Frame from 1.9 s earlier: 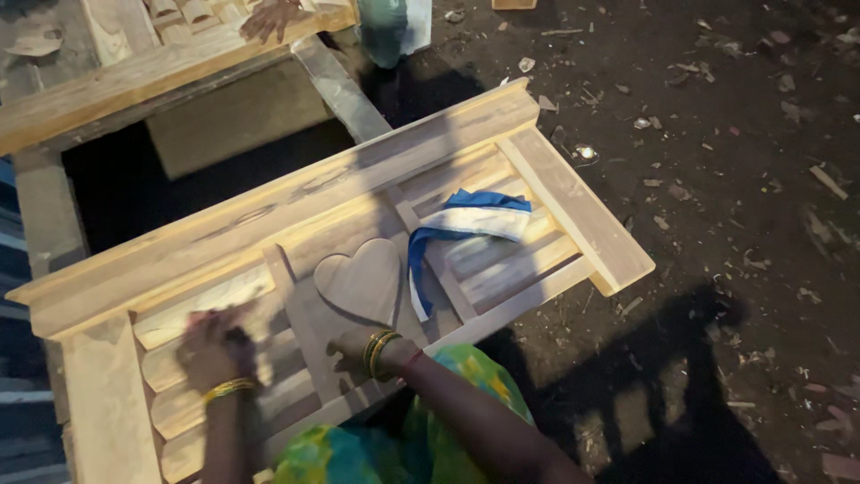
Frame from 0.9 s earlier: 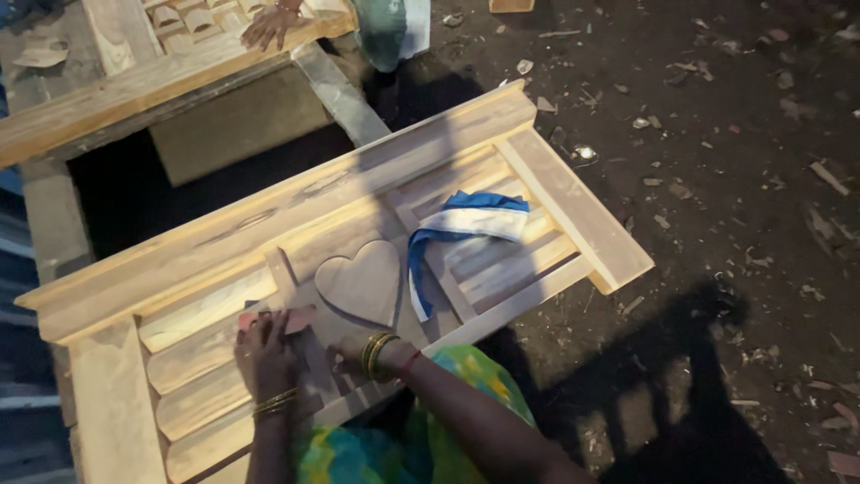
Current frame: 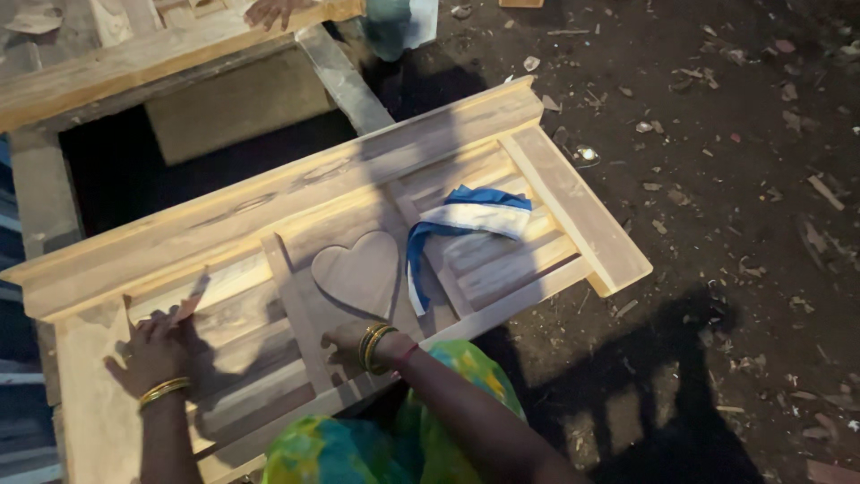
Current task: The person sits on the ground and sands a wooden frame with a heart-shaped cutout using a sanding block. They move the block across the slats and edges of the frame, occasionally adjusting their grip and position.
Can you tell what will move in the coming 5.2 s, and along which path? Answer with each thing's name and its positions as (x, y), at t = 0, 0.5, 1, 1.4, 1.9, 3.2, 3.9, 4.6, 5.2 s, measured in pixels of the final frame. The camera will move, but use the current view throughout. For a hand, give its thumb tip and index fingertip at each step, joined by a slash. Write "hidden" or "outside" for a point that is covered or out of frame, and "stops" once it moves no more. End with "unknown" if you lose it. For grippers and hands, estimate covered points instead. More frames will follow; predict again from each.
reddish folded sandpaper: (180, 307) (264, 278) (265, 279) (260, 276) (296, 379) (265, 324) (195, 362) (259, 321) (261, 322)
left hand: (190, 316)/(185, 308) (262, 297)/(260, 280) (261, 297)/(262, 280) (271, 292)/(269, 276) (291, 398)/(302, 364) (271, 348)/(279, 320) (228, 362)/(225, 351) (274, 337)/(276, 319) (280, 341)/(287, 318)

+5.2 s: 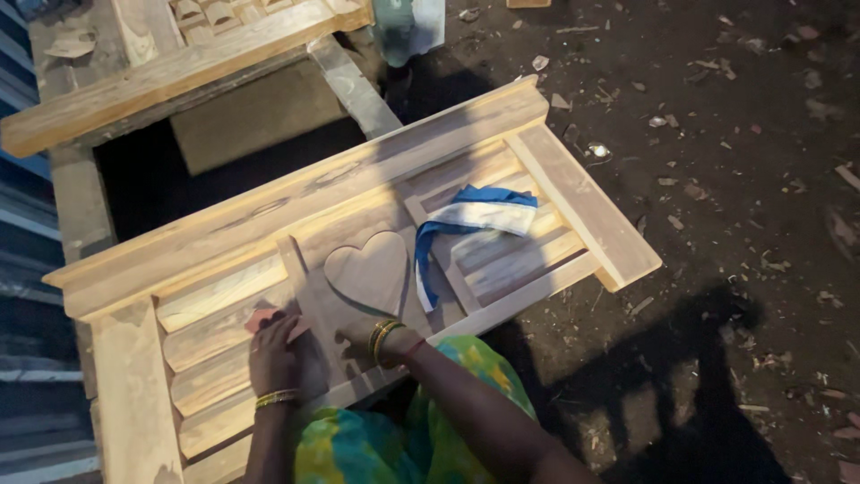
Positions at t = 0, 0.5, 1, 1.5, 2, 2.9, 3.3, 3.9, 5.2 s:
reddish folded sandpaper: (274, 321) (274, 319) (285, 324) (280, 325) (271, 316) (303, 300) (292, 301) (294, 329) (276, 253)
left hand: (292, 340)/(299, 318) (295, 333)/(298, 315) (306, 332)/(303, 316) (301, 337)/(302, 317) (292, 328)/(295, 311) (332, 321)/(320, 293) (324, 314)/(305, 286) (325, 336)/(304, 312) (261, 268)/(263, 263)
right hand: (345, 356)/(341, 340) (345, 353)/(340, 337) (344, 355)/(337, 337) (343, 355)/(338, 339) (342, 356)/(339, 339) (338, 355)/(332, 343) (351, 372)/(349, 362) (348, 369)/(344, 357) (352, 376)/(348, 357)

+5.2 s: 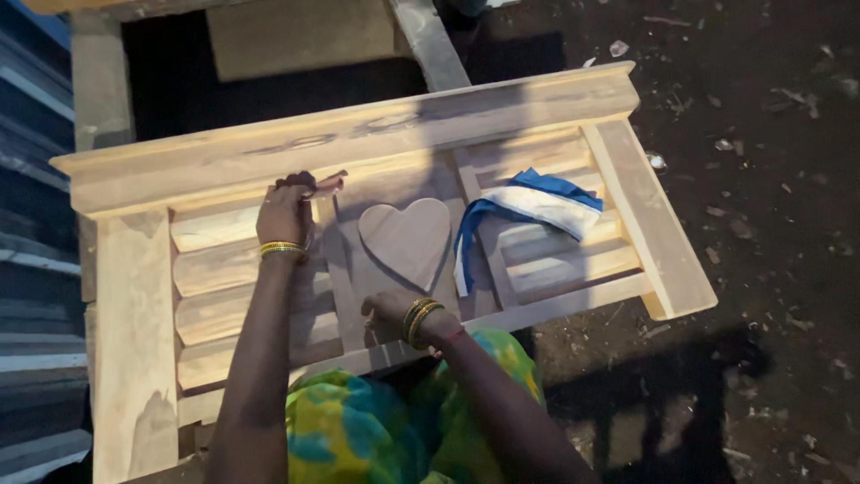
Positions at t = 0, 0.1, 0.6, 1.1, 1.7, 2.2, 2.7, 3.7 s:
reddish folded sandpaper: (316, 187) (306, 188) (189, 204) (262, 199) (291, 184) (248, 191) (170, 209) (217, 197)
left hand: (297, 198)/(300, 193) (287, 199)/(294, 194) (223, 207)/(227, 194) (276, 214)/(291, 196) (300, 194)/(314, 184) (273, 193)/(282, 183) (206, 212)/(216, 202) (216, 203)/(217, 203)

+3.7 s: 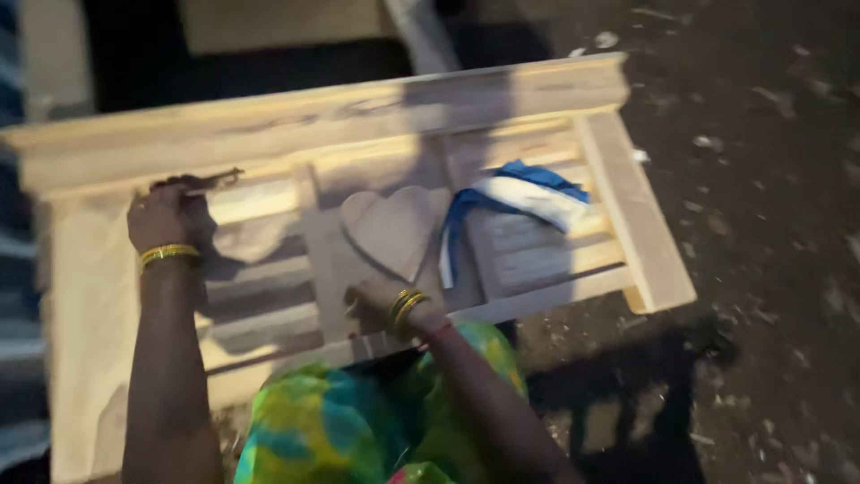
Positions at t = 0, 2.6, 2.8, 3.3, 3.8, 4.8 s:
reddish folded sandpaper: (195, 186) (233, 175) (204, 196) (260, 188) (268, 193) (182, 195)
left hand: (195, 193)/(195, 193) (254, 188)/(268, 176) (237, 203)/(252, 191) (283, 203)/(300, 187) (280, 208)/(299, 191) (215, 202)/(221, 190)
right hand: (352, 320)/(352, 304) (353, 302)/(343, 302) (369, 325)/(362, 311) (370, 323)/(368, 313) (363, 314)/(358, 303) (363, 319)/(363, 310)

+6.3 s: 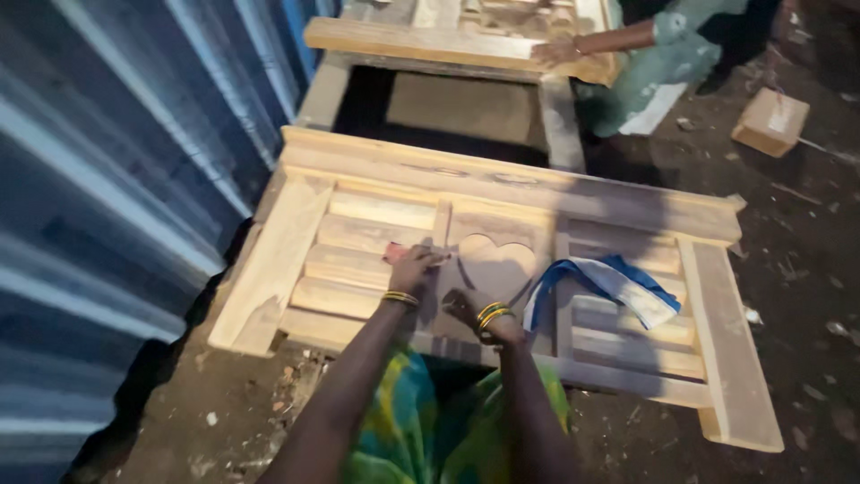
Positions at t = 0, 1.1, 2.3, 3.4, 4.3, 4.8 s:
reddish folded sandpaper: (407, 254) (459, 317) (452, 228) hidden (321, 181) (262, 269)
left hand: (432, 263)/(443, 257) (444, 328)/(444, 317) (234, 290)/(231, 288) (241, 288)/(237, 287) (215, 284)/(228, 283) (209, 285)/(213, 280)
right hand: (445, 310)/(447, 302) (464, 328)/(473, 320) (439, 240)/(443, 235) (450, 205)/(449, 189) (322, 188)/(318, 183) (290, 273)/(271, 262)

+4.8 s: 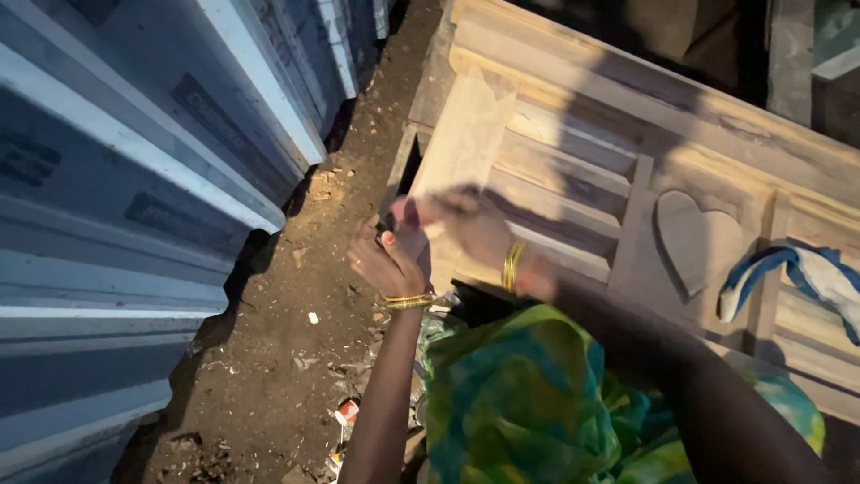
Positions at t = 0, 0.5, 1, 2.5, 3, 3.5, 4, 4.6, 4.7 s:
reddish folded sandpaper: (419, 211) (435, 178) (471, 76) (437, 127) (453, 96) (395, 216) (440, 106) (391, 239) (391, 245)
left hand: (389, 232)/(377, 219) (393, 228)/(389, 229) (390, 228)/(387, 227) (396, 231)/(379, 224) (391, 230)/(380, 220) (392, 230)/(379, 221) (391, 229)/(381, 224) (332, 317)/(327, 303) (319, 355)/(318, 346)
right hand: (452, 222)/(432, 204) (444, 214)/(438, 184) (459, 111)/(460, 83) (428, 141)/(432, 139) (469, 93)/(444, 98) (423, 195)/(403, 199) (454, 94)/(449, 93) (425, 230)/(396, 226) (425, 230)/(398, 226)

